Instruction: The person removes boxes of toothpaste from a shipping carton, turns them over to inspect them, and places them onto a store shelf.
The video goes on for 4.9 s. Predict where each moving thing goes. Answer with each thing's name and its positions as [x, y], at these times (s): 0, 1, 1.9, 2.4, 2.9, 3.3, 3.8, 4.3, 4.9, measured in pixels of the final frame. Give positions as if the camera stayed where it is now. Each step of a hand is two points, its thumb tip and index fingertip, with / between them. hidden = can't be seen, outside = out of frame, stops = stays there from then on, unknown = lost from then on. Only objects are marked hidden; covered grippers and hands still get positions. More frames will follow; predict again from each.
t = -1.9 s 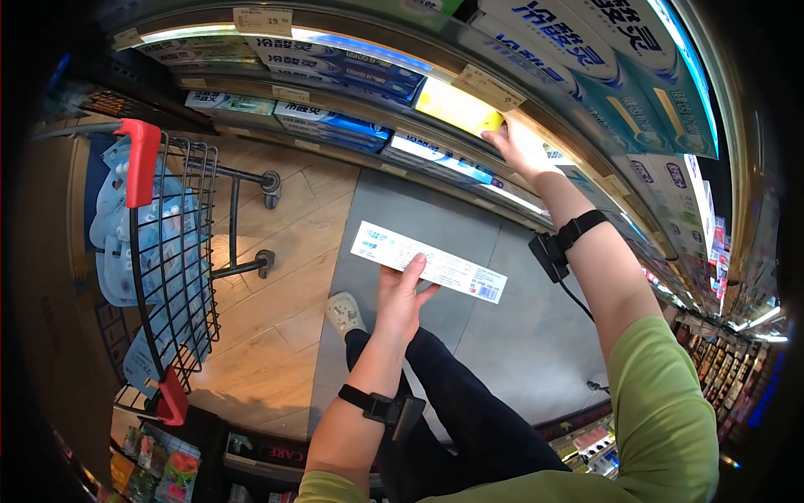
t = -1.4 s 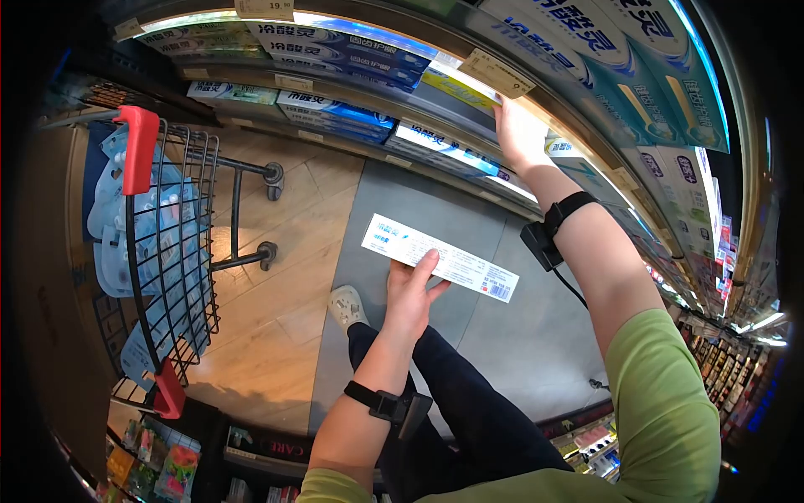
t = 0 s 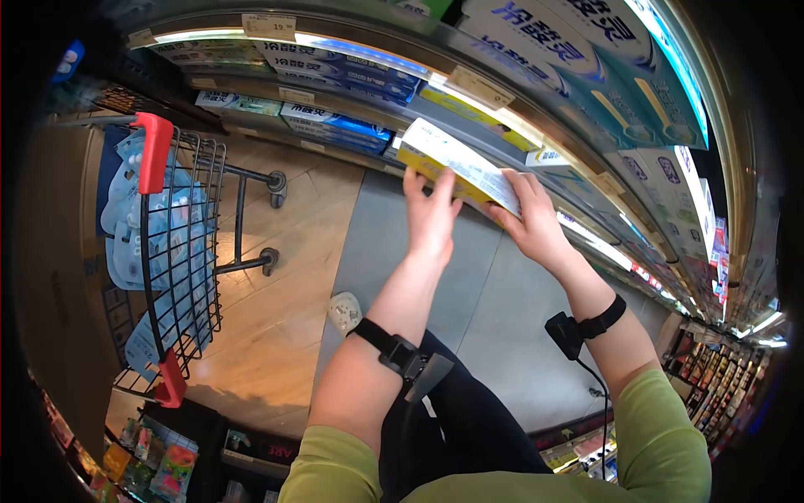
yellow and white toothpaste box: [461, 170] [477, 117] hidden hidden hidden hidden hidden hidden hidden
yellow and white toothpaste box: hidden hidden hidden hidden [95, 199] [72, 219] [73, 221] hidden hidden
open cardboard shipping carton: [63, 277] [63, 277] [63, 277] [63, 277] [53, 277] [47, 272] [49, 277] [49, 256] [43, 254]
left hand: [450, 170]/[421, 162] [497, 128]/[465, 91] outside unknown
right hand: [496, 211]/[503, 174] [530, 147]/[530, 123] [239, 473]/[246, 473] unknown

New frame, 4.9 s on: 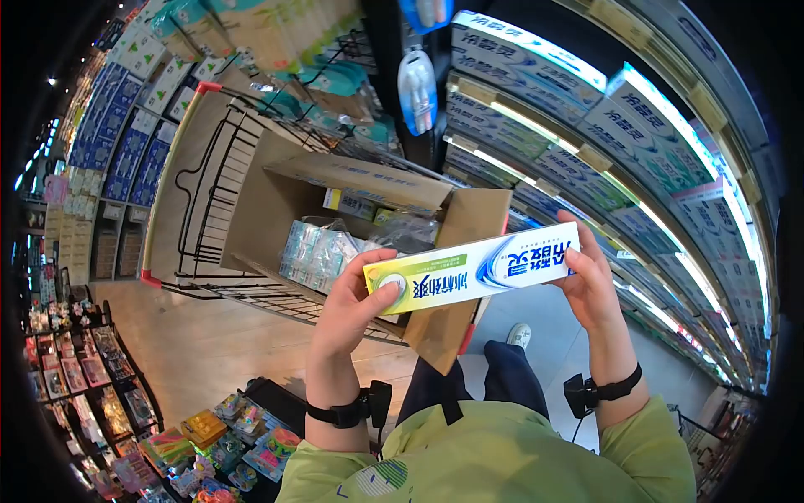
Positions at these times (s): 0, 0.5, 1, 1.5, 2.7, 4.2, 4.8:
yellow and white toothpaste box: [472, 269] [631, 334] [643, 327] [647, 345] [606, 366] [605, 372] [595, 361]
left hand: [397, 288]/[391, 257] [616, 370]/[614, 328] [649, 329]/[639, 315] [626, 330]/[619, 325] [593, 341]/[575, 349] [572, 376]/[583, 349] [565, 349]/[567, 325]
right hand: [571, 249]/[561, 218] [659, 348]/[670, 283] [673, 345]/[664, 327] [671, 365]/[675, 340] [647, 367]/[632, 358] [640, 378]/[633, 362] [644, 369]/[629, 356]

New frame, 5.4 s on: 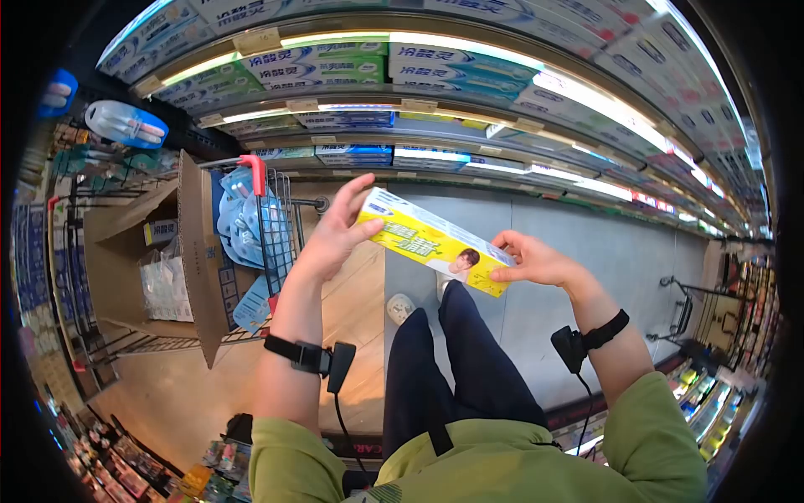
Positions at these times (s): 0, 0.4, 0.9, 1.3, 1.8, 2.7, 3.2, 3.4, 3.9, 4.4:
yellow and white toothpaste box: [436, 241] [430, 176] [425, 142] [428, 122] [431, 122] [415, 119] [420, 121] [420, 121] hidden hidden
open cardboard shipping carton: [157, 258] [157, 258] [157, 258] [157, 258] [157, 258] [157, 258] [157, 258] [157, 258] [157, 258] [147, 282]
left hand: [383, 223]/[375, 181] [403, 184]/[396, 154] [418, 138]/[397, 133] [412, 119]/[391, 113] [428, 124]/[396, 109] [445, 121]/[430, 102] [447, 135]/[431, 120] [447, 181]/[435, 165] [240, 361]/[229, 325] [115, 310]/[108, 303]
right hand: [493, 270]/[486, 249] [472, 197]/[471, 175] [469, 157]/[469, 134] [487, 127]/[474, 136] [494, 120]/[484, 122] [491, 108]/[482, 104] [495, 122]/[481, 130] [472, 155]/[464, 166] [220, 214]/[230, 219] [127, 273]/[122, 266]

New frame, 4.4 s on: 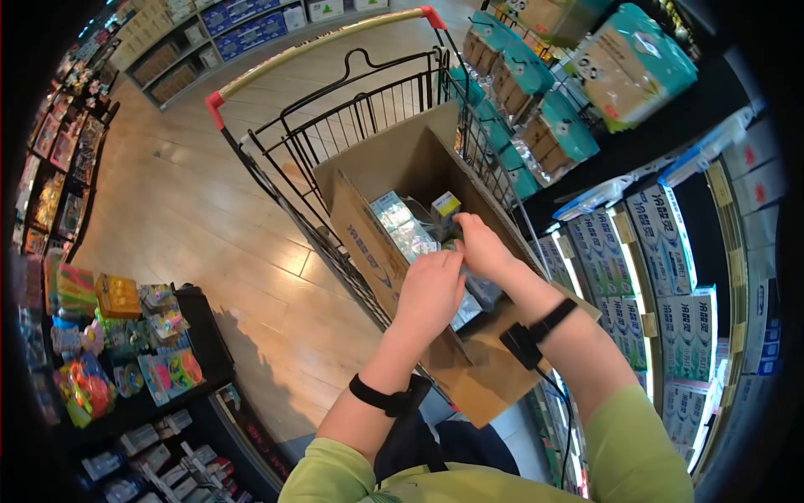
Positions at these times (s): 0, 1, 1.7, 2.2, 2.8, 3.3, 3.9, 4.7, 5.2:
yellow and white toothpaste box: [447, 210] [542, 283] [615, 431] [600, 433] [583, 438] [571, 422] [568, 412] [572, 406] [584, 377]
open cardboard shipping carton: [433, 251] [452, 273] stops
left hand: [461, 280]/[461, 262] [475, 285]/[446, 225] [632, 461]/[649, 428] [629, 448]/[626, 438] [610, 420]/[599, 413] [589, 394]/[582, 392] [573, 388]/[570, 384] [579, 385]/[570, 379] [584, 390]/[580, 370]
right hand: [459, 241]/[456, 222] [618, 303]/[623, 279] [657, 453]/[667, 430] [635, 466]/[630, 454] [615, 464]/[608, 453] [606, 436]/[589, 435] [586, 433]/[584, 424] [581, 417]/[585, 408] [581, 396]/[593, 389]

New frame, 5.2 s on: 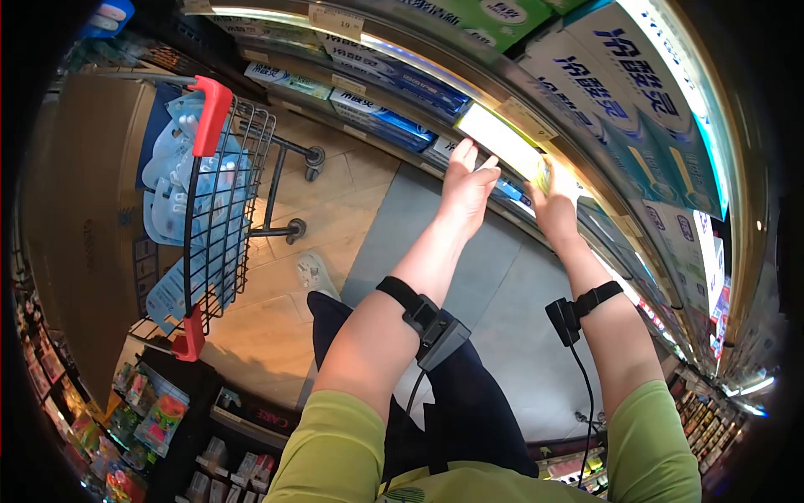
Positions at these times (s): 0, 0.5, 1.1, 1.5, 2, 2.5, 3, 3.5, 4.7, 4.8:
yellow and white toothpaste box: [505, 146] [511, 136] [506, 135] [516, 144] [519, 144] stops
yellow and white toothpaste box: hidden hidden hidden hidden hidden hidden hidden [103, 169] [137, 149] [150, 147]
open cardboard shipping carton: [88, 233] [88, 233] [88, 233] [88, 233] [88, 233] [88, 233] [88, 233] [63, 213] [77, 196] [77, 196]
left hand: [500, 174]/[471, 135] [512, 167]/[477, 126] [507, 166]/[476, 124] [483, 168]/[464, 117] [493, 176]/[488, 119] [439, 367]/[431, 335] unknown
right hand: [528, 186]/[547, 161] [532, 167]/[550, 150] [529, 167]/[543, 146] [546, 210]/[559, 180] [549, 212]/[559, 177] [485, 280]/[492, 276] unknown

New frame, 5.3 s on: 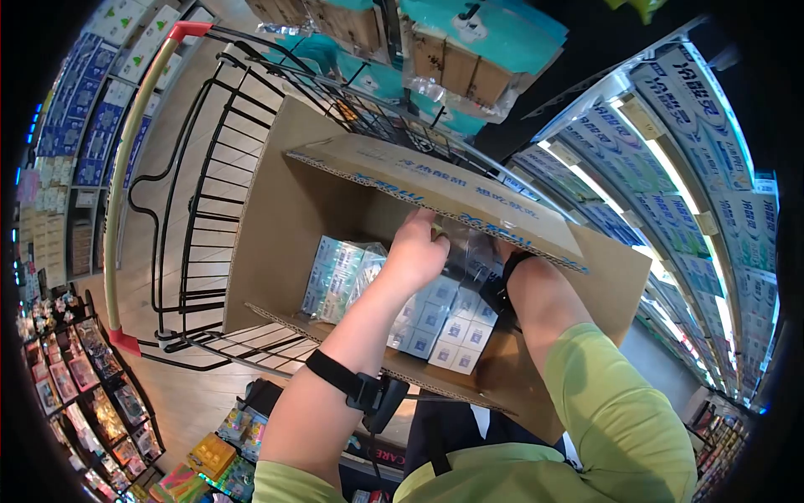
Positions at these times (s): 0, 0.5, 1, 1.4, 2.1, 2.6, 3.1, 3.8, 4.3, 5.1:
yellow and white toothpaste box: [455, 241] [464, 254] [477, 274] [483, 312] [706, 439] [727, 409] [710, 385] [659, 291] [658, 271] [657, 269]
left hand: [443, 238]/[438, 216] [411, 247]/[404, 232] [388, 233]/[382, 205] [431, 305]/[451, 243] [690, 450]/[680, 403] [705, 435]/[706, 411] [705, 377]/[700, 365] [644, 278]/[638, 270] [646, 263]/[641, 249] [645, 277]/[640, 249]
right hand: [483, 237]/[493, 233] [450, 220]/[459, 215] [449, 227]/[456, 219] [494, 338]/[501, 279] [711, 422]/[721, 356] [737, 395]/[730, 372] [711, 388]/[706, 368] [666, 305]/[666, 297] [667, 283]/[666, 279] [667, 278]/[661, 276]

